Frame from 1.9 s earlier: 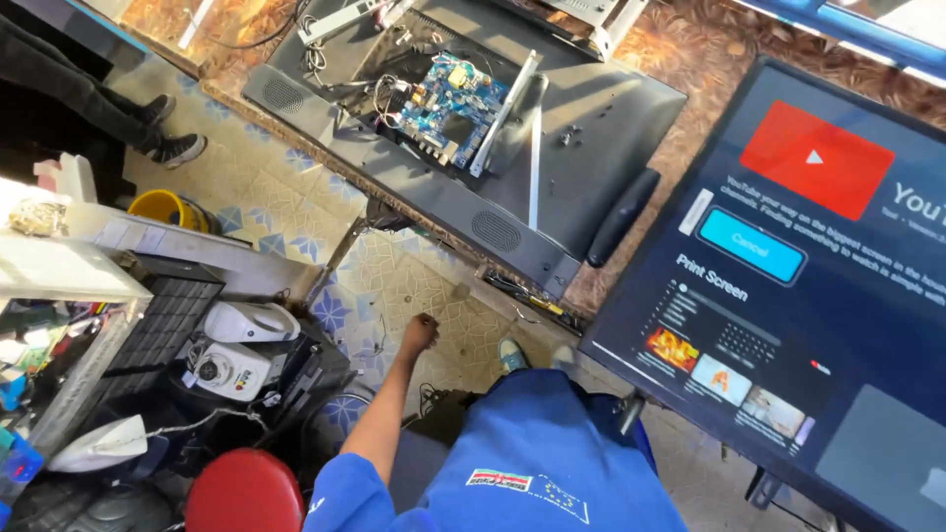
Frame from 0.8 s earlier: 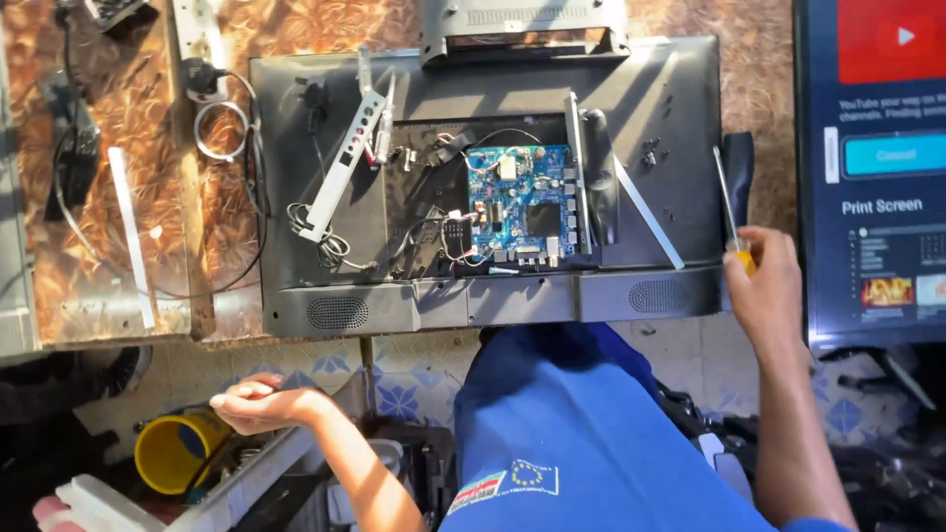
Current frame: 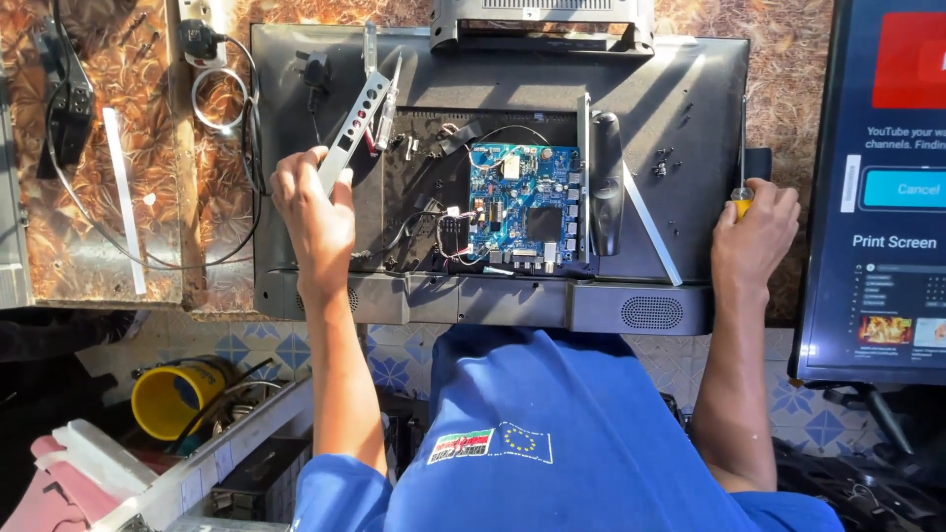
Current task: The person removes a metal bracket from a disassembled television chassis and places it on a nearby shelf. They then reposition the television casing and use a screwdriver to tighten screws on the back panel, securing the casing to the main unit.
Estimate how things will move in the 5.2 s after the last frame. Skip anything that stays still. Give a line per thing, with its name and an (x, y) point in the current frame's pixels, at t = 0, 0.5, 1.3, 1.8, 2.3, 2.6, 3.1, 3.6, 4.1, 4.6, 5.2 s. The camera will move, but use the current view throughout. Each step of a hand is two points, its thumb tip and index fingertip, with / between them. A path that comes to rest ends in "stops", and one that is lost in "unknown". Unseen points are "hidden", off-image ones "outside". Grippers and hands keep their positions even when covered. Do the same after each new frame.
metal bracket with round holes: (352, 133) (350, 129) (434, 186) (462, 203) (469, 211) (480, 213) (496, 221) (497, 228) (504, 215) (508, 221) (467, 210)
narrow metal side bracket: (584, 174) (584, 174) (584, 174) (586, 175) (585, 170) (585, 167) (588, 169) (591, 170) (587, 170) (599, 167) (461, 226)
left hand: (341, 176)/(326, 159) (336, 178)/(324, 156) (432, 238)/(406, 204) (458, 256)/(432, 226) (462, 266)/(439, 234) (469, 267)/(447, 233) (479, 273)/(461, 237) (477, 282)/(461, 246) (493, 278)/(464, 255) (508, 282)/(489, 259) (490, 279)/(473, 254)
right hand: (734, 207)/(751, 186) (737, 210)/(750, 186) (617, 231)/(617, 219) (573, 261)/(580, 235) (573, 263)/(583, 227) (574, 261)/(576, 229) (576, 262)/(573, 225) (580, 258)/(586, 224) (591, 251)/(580, 220) (600, 254)/(583, 236) (505, 319)/(498, 332)

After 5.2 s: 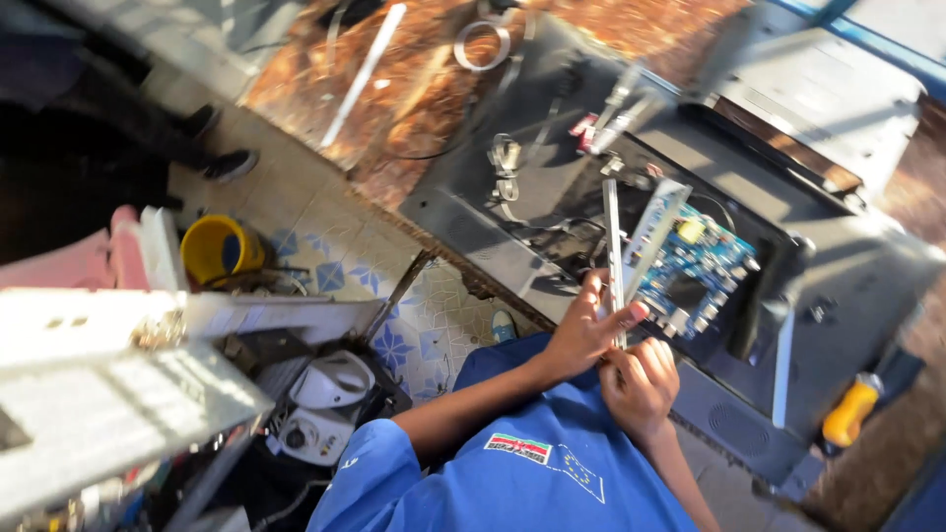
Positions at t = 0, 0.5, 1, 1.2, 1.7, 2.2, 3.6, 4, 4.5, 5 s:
metal bracket with round holes: (649, 241) (560, 251) (420, 374) (390, 438) (233, 521) (199, 473) (200, 473) (200, 473) hidden hidden
narrow metal side bracket: (613, 254) (524, 266) (420, 378) (381, 435) (239, 520) (216, 449) (223, 450) hidden hidden hidden
left hand: (639, 305)/(621, 279) (559, 314)/(562, 298) (461, 373)/(458, 369) (413, 417)/(421, 423) (244, 515)/(257, 507) (197, 454)/(217, 446) (212, 463)/(244, 449) (226, 456)/(243, 447) (211, 441)/(225, 442) (259, 447)/(282, 451)
right hand: (618, 348)/(606, 355) (557, 365)/(556, 363) (533, 390)/(522, 381) (529, 396)/(518, 393) (475, 412)/(464, 408) (428, 425)/(420, 419) (447, 421)/(437, 414) (434, 424)/(423, 417) (438, 418)/(430, 408) (481, 406)/(477, 396)

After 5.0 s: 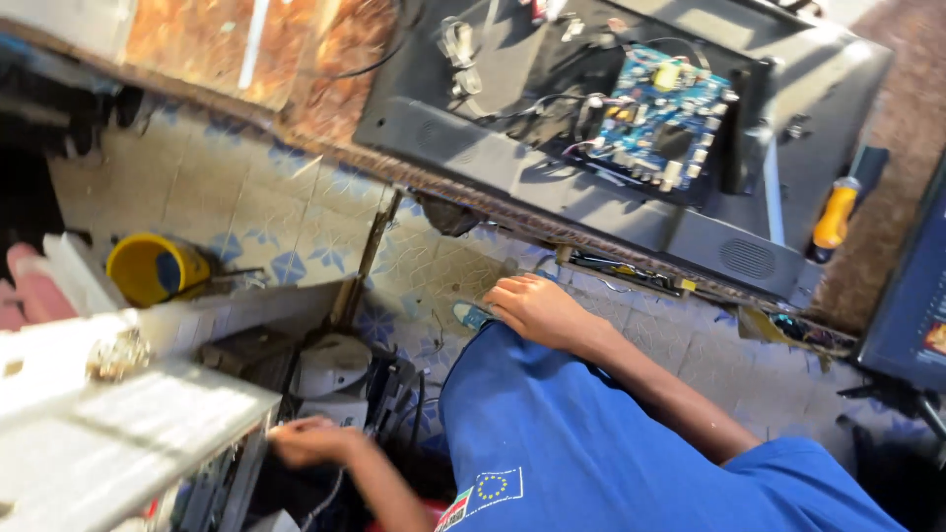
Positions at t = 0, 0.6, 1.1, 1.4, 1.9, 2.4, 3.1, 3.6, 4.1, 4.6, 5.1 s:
rounded black remote control: (746, 130) (765, 115) (752, 115) (744, 123) (783, 130) (818, 189) (807, 179) stops
black power cord with plug: (460, 62) (460, 62) (415, 35) (376, 23) (386, 14) (385, 37) (365, 51) stops
vented plastic back cover: hidden outside outside outside outside outside outside outside outside (667, 122) (761, 155)
thin pale blue strip: (772, 188) (772, 188) (772, 188) (764, 211) (760, 96) (779, 132) stops
left hand: (277, 428)/(303, 425) (551, 107)/(556, 90) (464, 77)/(469, 59) (404, 42)/(387, 37) (399, 33)/(370, 22) (453, 73)/(445, 15) outside outside outside (576, 12)/(566, 46) (542, 20)/(565, 4)
right hand: (496, 308)/(488, 302) (733, 172)/(758, 146) (722, 176)/(765, 141) (718, 167)/(765, 141) (747, 173)/(798, 156) (781, 219)/(831, 216) (772, 209)/(823, 203) (774, 209)/(830, 199) (778, 204)/(836, 190) (788, 174)/(760, 170) (850, 227)/(835, 203)

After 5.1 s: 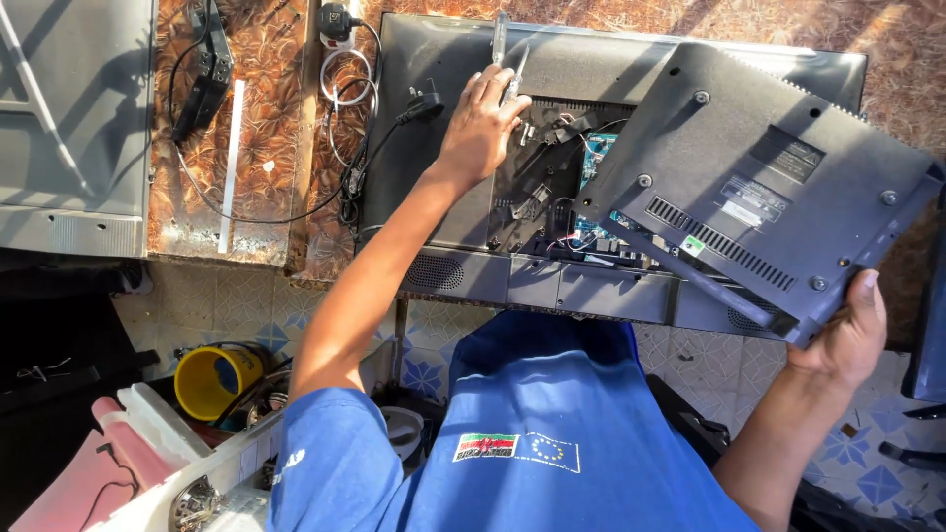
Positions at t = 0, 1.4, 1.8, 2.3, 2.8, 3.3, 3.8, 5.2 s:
vented plastic back cover: (761, 189) (683, 197) (629, 180) (618, 182) (610, 178) stops
left hand: (508, 118)/(527, 100) (516, 135)/(517, 136) (479, 185)/(505, 178) (517, 195)/(497, 185) (523, 203)/(499, 182) (603, 296)/(608, 271) (608, 281)/(616, 262) (610, 280)/(616, 265)
right hand: (869, 273)/(850, 240) (796, 252)/(785, 232) (745, 207)/(727, 197) (716, 207)/(731, 183) (712, 214)/(733, 185) (708, 220)/(731, 188) (717, 220)/(728, 192) (707, 228)/(729, 198)

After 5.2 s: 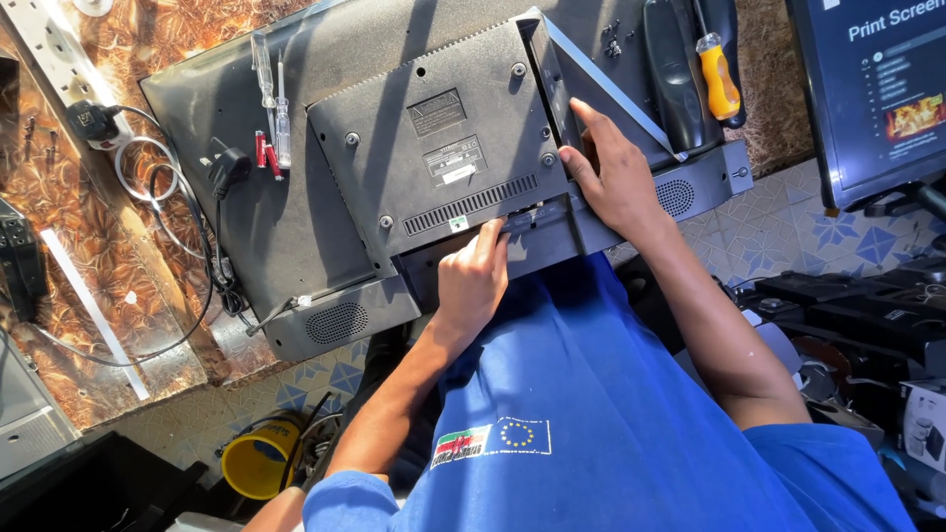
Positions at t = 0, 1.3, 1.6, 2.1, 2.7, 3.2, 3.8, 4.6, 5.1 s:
thin pale blue strip: (612, 87) (612, 87) (612, 87) (612, 87) (612, 87) (612, 87) (660, 96) (649, 114) (582, 39)
left hand: (506, 239)/(503, 224) (560, 273)/(531, 207) (549, 270)/(533, 209) (551, 268)/(536, 216) (543, 265)/(532, 228) (373, 157)/(328, 133) (345, 137)/(316, 123) (371, 93)/(349, 86) (364, 112)/(328, 94)
right hand: (564, 147)/(573, 103) (551, 212)/(549, 199) (546, 215)/(551, 196) (554, 206)/(552, 201) (556, 205)/(550, 196) (560, 145)/(561, 97) (565, 53)/(552, 10) (580, 29)/outside (586, 31)/(561, 3)

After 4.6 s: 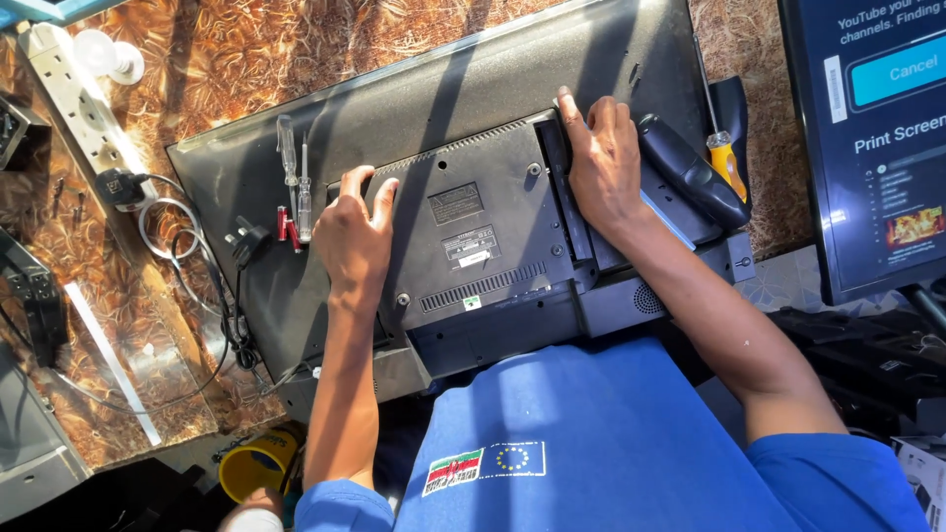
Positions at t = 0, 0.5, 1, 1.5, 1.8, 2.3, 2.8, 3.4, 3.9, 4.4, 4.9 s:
yellow-handled screwdriver: (718, 140) (718, 140) (718, 140) (718, 140) (718, 140) (718, 140) (721, 143) (715, 107) (740, 104) (631, 372) (636, 377)
thin pale blue strip: (656, 213) (595, 142) (623, 180) stops
left hand: (391, 183)/(370, 174) (383, 202)/(349, 181) (398, 309)/(365, 279) (388, 318)/(364, 283) (336, 341)/(345, 320) (318, 375)/(316, 360) (360, 374)/(361, 376) (384, 368)/(395, 360) (435, 365)/(435, 365) (482, 317)/(487, 307) (479, 329)/(492, 319)
right hand: (595, 132)/(563, 90) (601, 143)/(578, 119) (574, 246)/(560, 222) (580, 245)/(560, 225) (583, 250)/(562, 229) (559, 270)/(525, 256) (730, 151)/(743, 147) (733, 125)/(745, 115) (768, 140)/(775, 122) (720, 405)/(712, 384) (728, 406)/(727, 386)

